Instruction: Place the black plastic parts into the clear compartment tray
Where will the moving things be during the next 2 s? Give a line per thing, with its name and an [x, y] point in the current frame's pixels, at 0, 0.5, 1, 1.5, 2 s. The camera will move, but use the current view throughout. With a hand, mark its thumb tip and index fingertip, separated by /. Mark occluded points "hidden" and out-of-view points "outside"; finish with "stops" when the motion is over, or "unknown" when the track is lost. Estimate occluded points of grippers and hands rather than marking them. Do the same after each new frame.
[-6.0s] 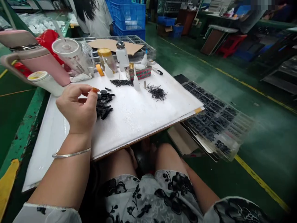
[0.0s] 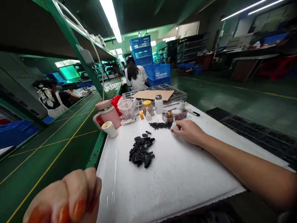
small white glue bottle: [174, 127] [183, 117] [188, 113] [189, 115] [188, 116]
right hand: [173, 129]/[178, 131] [178, 123]/[178, 120] [180, 117]/[179, 117] [179, 118]/[182, 120] [180, 118]/[183, 120]

